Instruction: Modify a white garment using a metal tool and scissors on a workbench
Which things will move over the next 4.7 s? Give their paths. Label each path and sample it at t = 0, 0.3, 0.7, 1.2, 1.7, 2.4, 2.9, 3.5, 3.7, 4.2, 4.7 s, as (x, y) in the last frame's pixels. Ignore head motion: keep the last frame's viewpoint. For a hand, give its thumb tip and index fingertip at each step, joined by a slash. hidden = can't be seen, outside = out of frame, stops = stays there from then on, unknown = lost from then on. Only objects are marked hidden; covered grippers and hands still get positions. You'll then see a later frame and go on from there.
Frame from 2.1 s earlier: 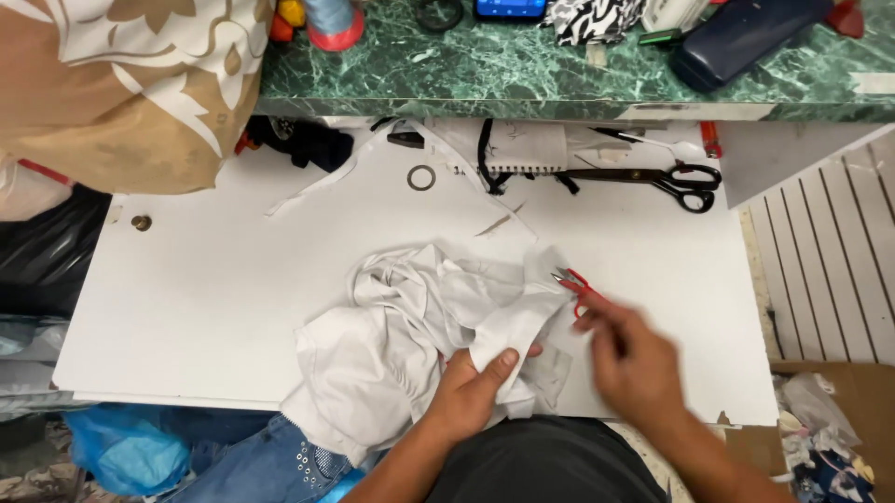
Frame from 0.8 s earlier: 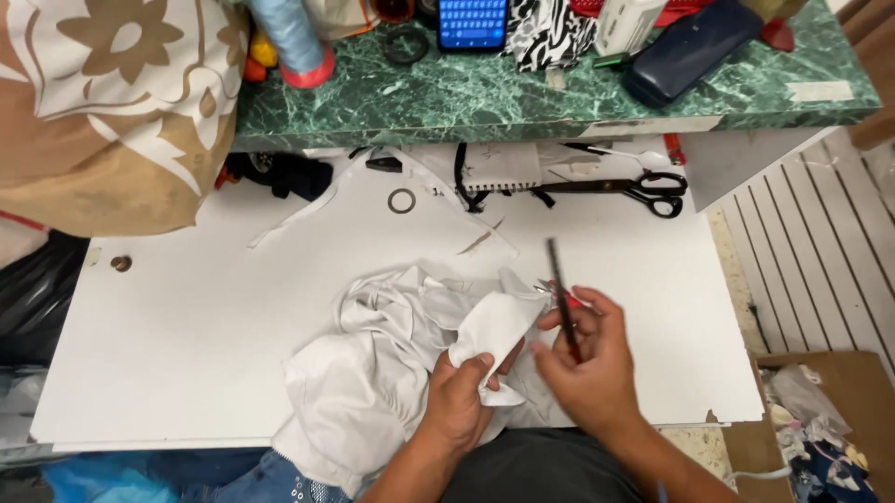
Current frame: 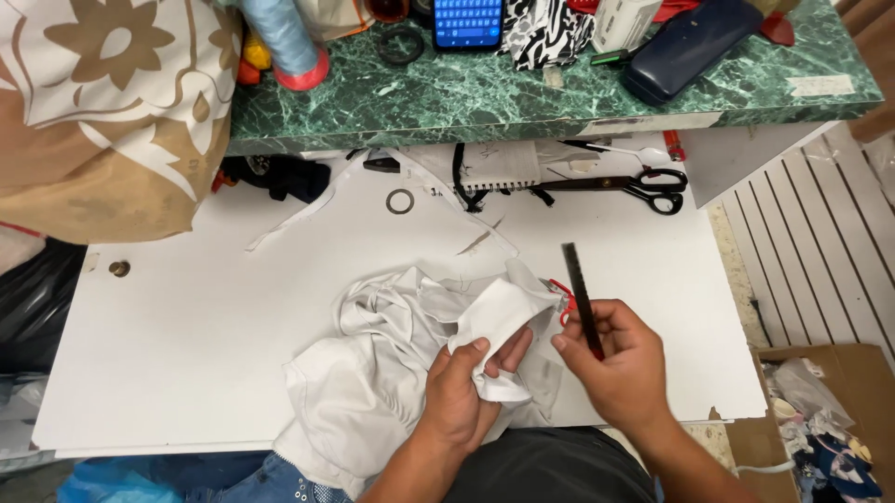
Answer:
white garment: (417, 366) (420, 367) (415, 368) (409, 369) (408, 369) (408, 370) (404, 371) (393, 369) (388, 365) (395, 363) (397, 363)
long flat metal blade tool: (582, 299) (568, 299) (573, 307) (641, 322) (559, 313) (622, 319) (561, 302) (547, 286) (536, 301) (598, 270) (536, 292)
left hand: (489, 340)/(493, 334) (497, 350)/(494, 384) (486, 337)/(507, 308) (476, 332)/(500, 302) (492, 351)/(493, 370) (494, 352)/(497, 382) (462, 330)/(489, 351) (483, 335)/(491, 331) (471, 327)/(485, 331) (480, 331)/(489, 327) (482, 326)/(491, 329)
right hand: (558, 341)/(569, 318) (542, 328)/(551, 323) (537, 334)/(555, 325) (596, 371)/(601, 367) (530, 325)/(545, 334) (547, 369)/(589, 356) (527, 309)/(559, 324) (509, 323)/(534, 317) (507, 332)/(526, 329) (531, 312)/(555, 301) (503, 330)/(518, 325)

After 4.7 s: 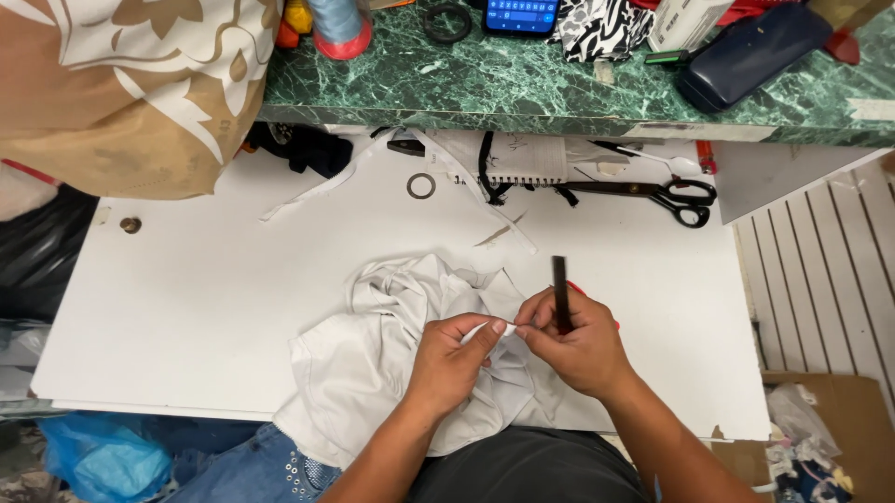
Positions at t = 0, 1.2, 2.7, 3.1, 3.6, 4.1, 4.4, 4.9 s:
long flat metal blade tool: (561, 295) (578, 297) (545, 321) (590, 330) (598, 322) (605, 315) (573, 367) (581, 355)
left hand: (502, 324)/(510, 328) (513, 336)/(519, 335) (508, 363)/(525, 343) (512, 363)/(529, 339) (499, 362)/(523, 337) (503, 355)/(523, 321) (504, 349)/(531, 331) (500, 341)/(525, 330)
right hand: (522, 331)/(539, 326) (536, 336)/(582, 334) (537, 355)/(564, 350) (553, 374)/(601, 358) (752, 443)/(758, 438) (569, 362)/(610, 361) (534, 366)/(540, 369) (524, 365)/(552, 363)

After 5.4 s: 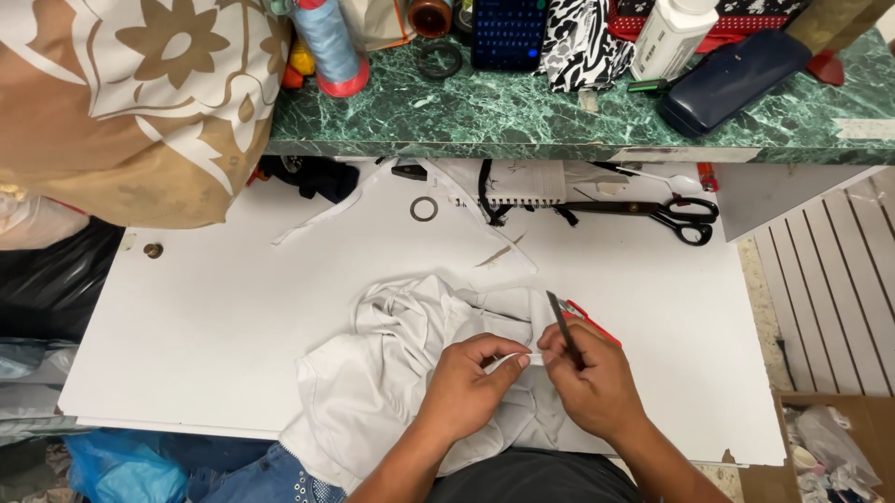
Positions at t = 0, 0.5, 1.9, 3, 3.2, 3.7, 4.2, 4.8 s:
white garment: (422, 372) (413, 375) (417, 365) (420, 362) (420, 363) (406, 368) (413, 360) (446, 376)
long flat metal blade tool: (565, 331) (608, 295) (598, 242) (585, 270) (553, 296) (528, 324) (537, 279) (519, 305)
left hand: (525, 358)/(530, 355) (485, 351)/(507, 335) (509, 360)/(500, 369) (504, 326)/(487, 359) (505, 324)/(486, 357) (483, 329)/(473, 360) (473, 341)/(447, 368) (461, 357)/(456, 309)
right hand: (551, 356)/(558, 365) (566, 337)/(568, 313) (592, 265)/(573, 269) (604, 320)/(586, 289) (564, 335)/(554, 301) (556, 375)/(525, 330) (559, 332)/(545, 303) (534, 338)/(511, 319)

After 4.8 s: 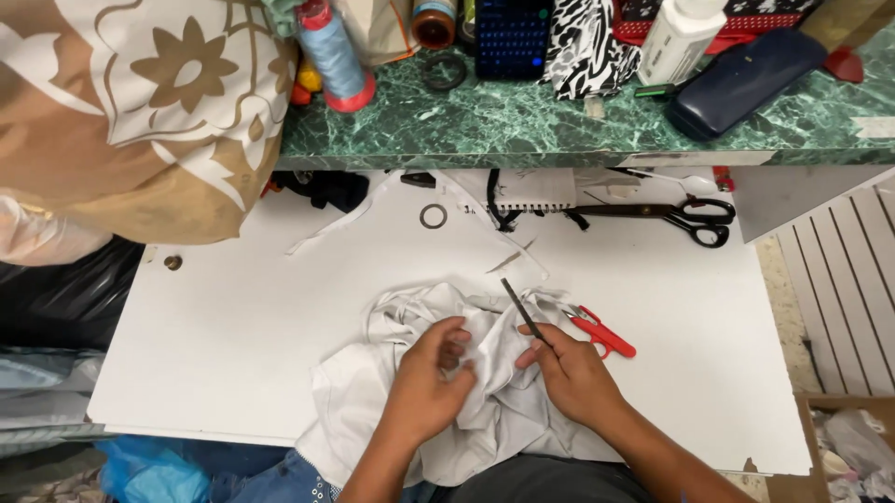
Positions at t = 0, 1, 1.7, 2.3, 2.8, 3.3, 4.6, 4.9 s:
white garment: (454, 388) (423, 382) (432, 384) (446, 369) (444, 370) (436, 359) (427, 354) (425, 354)
long flat metal blade tool: (527, 316) (534, 312) (529, 315) (595, 243) (496, 317) (527, 349) (584, 292) (515, 349)
left hand: (469, 369)/(464, 321) (493, 355)/(474, 373) (521, 358)/(524, 370) (433, 408)/(436, 409) (454, 367)/(448, 397) (488, 379)/(497, 370) (477, 387)/(477, 389) (496, 391)/(495, 388)
right hand: (543, 349)/(520, 330) (557, 367)/(548, 326) (526, 353)/(519, 307) (590, 272)/(587, 265) (496, 355)/(492, 332) (506, 378)/(521, 367) (556, 351)/(560, 344) (517, 384)/(510, 375)

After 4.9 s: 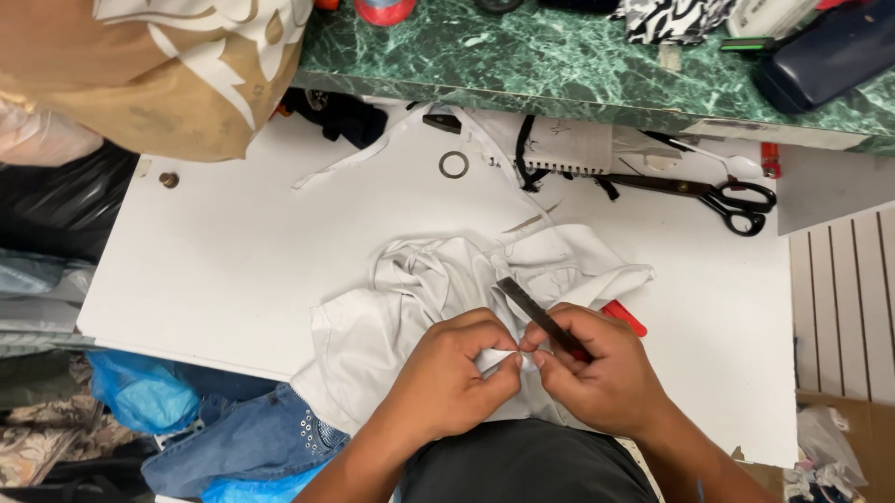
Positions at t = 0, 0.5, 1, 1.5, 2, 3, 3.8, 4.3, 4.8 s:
white garment: (445, 313) (439, 314) (446, 312) (452, 314) (449, 315) (457, 317) (456, 328) (464, 335) (430, 332)
long flat metal blade tool: (541, 319) (539, 324) (543, 325) (550, 322) (550, 326) (567, 303) (848, 276) (564, 316) (485, 354)
left hand: (519, 361)/(518, 358) (513, 362)/(510, 361) (521, 359)/(516, 357) (523, 361)/(522, 360) (522, 370)/(519, 372) (506, 363)/(503, 363) (388, 297)/(400, 282) (432, 352)/(428, 265) (428, 407)/(436, 397)
right hand: (539, 356)/(532, 346) (542, 350)/(536, 345) (536, 351)/(537, 345) (537, 357)/(542, 351) (546, 363)/(544, 356) (516, 351)/(567, 360) (734, 309)/(782, 327) (564, 348)/(568, 371) (480, 408)/(505, 390)

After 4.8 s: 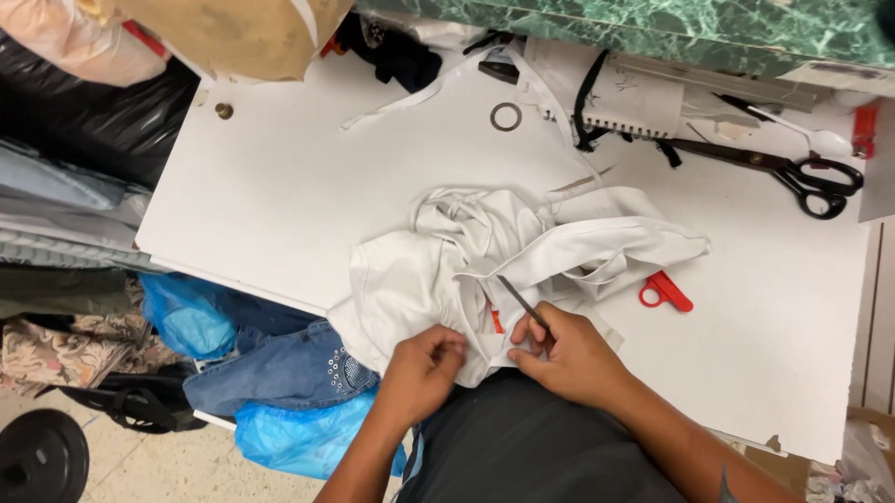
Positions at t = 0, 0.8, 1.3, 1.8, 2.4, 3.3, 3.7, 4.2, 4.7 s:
white garment: (468, 277) (486, 278) (493, 277) (486, 276) (486, 277) (493, 278) (491, 280) (491, 276) (480, 273)
long flat metal blade tool: (523, 303) (683, 227) (597, 306) (671, 257) hidden hidden (628, 238) hidden hidden
left hand: (459, 350)/(467, 342) (524, 337)/(529, 327) (574, 278)/(606, 273) (558, 264)/(587, 245) (559, 271)/(583, 261) (568, 330)/(534, 350) (560, 331)/(502, 345) (562, 327)/(531, 342) (553, 337)/(538, 349)
right hand: (512, 356)/(540, 340) (625, 274)/(639, 290) (623, 344)/(613, 332) (679, 309)/(656, 294) (633, 340)/(618, 323) (600, 322)/(587, 316) (641, 276)/(621, 276) (604, 322)/(587, 306) (573, 334)/(559, 329)

